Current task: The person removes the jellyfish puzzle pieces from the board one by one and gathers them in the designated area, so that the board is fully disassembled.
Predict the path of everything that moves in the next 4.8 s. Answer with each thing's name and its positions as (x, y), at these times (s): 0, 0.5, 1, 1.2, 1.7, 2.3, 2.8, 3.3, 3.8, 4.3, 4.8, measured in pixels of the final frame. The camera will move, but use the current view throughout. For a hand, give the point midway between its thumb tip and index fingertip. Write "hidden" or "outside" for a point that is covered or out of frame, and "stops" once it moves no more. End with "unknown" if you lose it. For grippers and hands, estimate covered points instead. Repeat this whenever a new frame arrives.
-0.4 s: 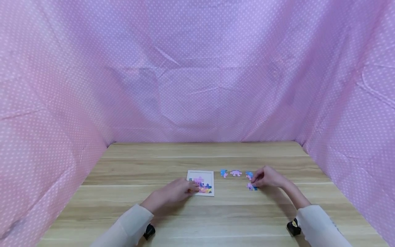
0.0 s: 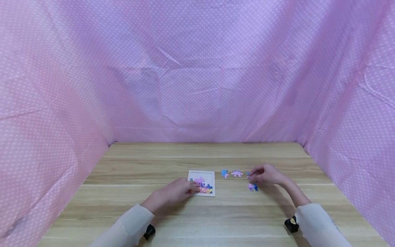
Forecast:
pink and purple puzzle piece: (202, 182) (202, 182) (202, 182) (202, 182) (202, 182) (202, 182) (201, 180) (203, 179) (207, 177) (224, 176) (237, 179)
right hand: (250, 180) (232, 176) (218, 178) (213, 179) (205, 181) (201, 183) (200, 184) (201, 183) (206, 176) (224, 174) (237, 178)

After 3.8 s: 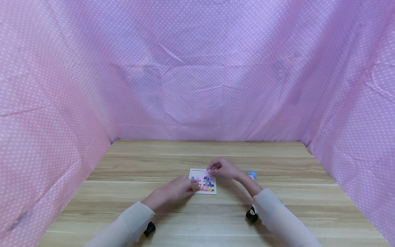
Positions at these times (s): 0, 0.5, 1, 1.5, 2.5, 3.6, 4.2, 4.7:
pink and purple puzzle piece: (209, 176) (226, 175) (239, 178) (240, 183) stops
right hand: (207, 174) (225, 173) (239, 177) (241, 182) (234, 175) (201, 177) (195, 178) (194, 181)

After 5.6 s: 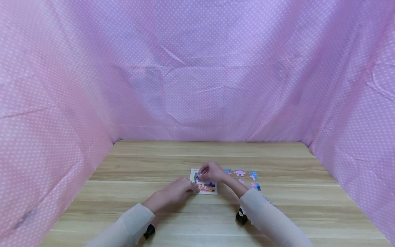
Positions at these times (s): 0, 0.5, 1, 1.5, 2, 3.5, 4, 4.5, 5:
green and pink puzzle piece: (198, 176) (205, 177) (218, 179) (227, 182) stops
left hand: (194, 197) (196, 196) (197, 195) (197, 195) (197, 195) (199, 194) stops
right hand: (198, 179) (205, 179) (217, 179) (228, 182) (228, 182) (218, 181) (209, 182) (207, 186) (209, 186)

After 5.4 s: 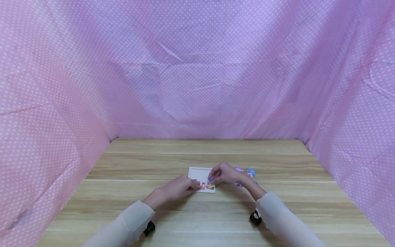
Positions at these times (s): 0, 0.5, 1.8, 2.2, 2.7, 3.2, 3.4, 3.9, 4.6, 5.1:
yellow and blue corner puzzle piece: (210, 185) (216, 184) (241, 188) (251, 192) (254, 194) (255, 195) (255, 195) (255, 195) (255, 195) hidden
right hand: (209, 184) (215, 183) (242, 186) (251, 189) (254, 191) (255, 193) (254, 191) (244, 182) (224, 179) (210, 177)

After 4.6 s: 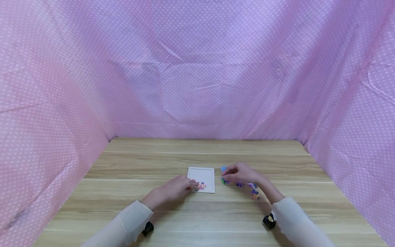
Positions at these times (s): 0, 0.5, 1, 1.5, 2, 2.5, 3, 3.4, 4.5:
orange and pink puzzle piece: (202, 186) (202, 186) (202, 186) (200, 185) (200, 186) (200, 185) (199, 185) (201, 186) (220, 189)
right hand: (223, 178) (209, 177) (201, 179) (199, 185) (199, 188) (199, 187) (200, 188) (202, 187) (221, 189)

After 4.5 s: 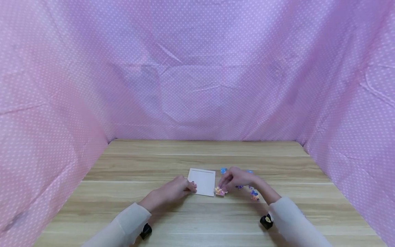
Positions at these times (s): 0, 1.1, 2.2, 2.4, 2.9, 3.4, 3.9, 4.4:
orange and pink puzzle piece: (220, 191) (238, 196) stops
left hand: (194, 195) (193, 196) (193, 196) (191, 197) (189, 197) (184, 197) (185, 195) unknown
right hand: (221, 191) (239, 196) (212, 185) (205, 183) (196, 186) (188, 188) (192, 186) unknown

